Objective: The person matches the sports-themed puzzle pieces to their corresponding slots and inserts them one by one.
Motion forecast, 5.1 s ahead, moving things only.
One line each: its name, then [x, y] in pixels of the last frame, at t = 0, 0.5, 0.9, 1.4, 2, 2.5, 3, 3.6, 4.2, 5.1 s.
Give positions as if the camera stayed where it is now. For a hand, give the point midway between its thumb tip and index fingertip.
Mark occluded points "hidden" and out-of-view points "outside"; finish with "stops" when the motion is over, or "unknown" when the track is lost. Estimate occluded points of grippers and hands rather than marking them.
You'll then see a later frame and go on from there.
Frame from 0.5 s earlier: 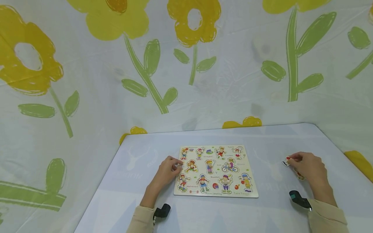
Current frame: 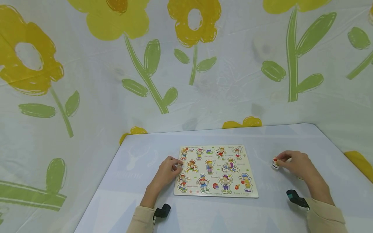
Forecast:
boxer boy puzzle piece: [276, 162] [268, 166] [260, 170] [252, 178] [247, 184] stops
right hand: [277, 163] [268, 166] [259, 171] [250, 178] [245, 182] [244, 183] [244, 183] [247, 183] [266, 178] [301, 174]

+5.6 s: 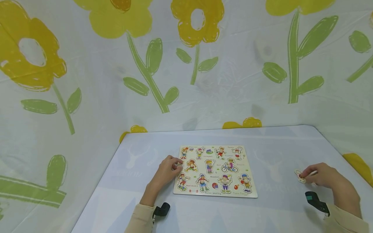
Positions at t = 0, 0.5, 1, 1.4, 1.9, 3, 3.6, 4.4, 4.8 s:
red-skirted girl puzzle piece: [302, 177] [296, 175] [295, 174] [295, 174] [295, 174] [290, 172] [280, 167] [263, 163] [253, 157]
right hand: [304, 181] [296, 175] [295, 175] [295, 175] [295, 176] [291, 173] [282, 168] [265, 165] [253, 159]

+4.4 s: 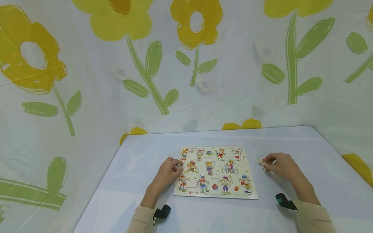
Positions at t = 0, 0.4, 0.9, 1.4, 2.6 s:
red-skirted girl puzzle piece: [263, 164] [254, 159] [243, 155] [238, 154] hidden
right hand: [265, 166] [253, 160] [243, 156] [238, 155] unknown

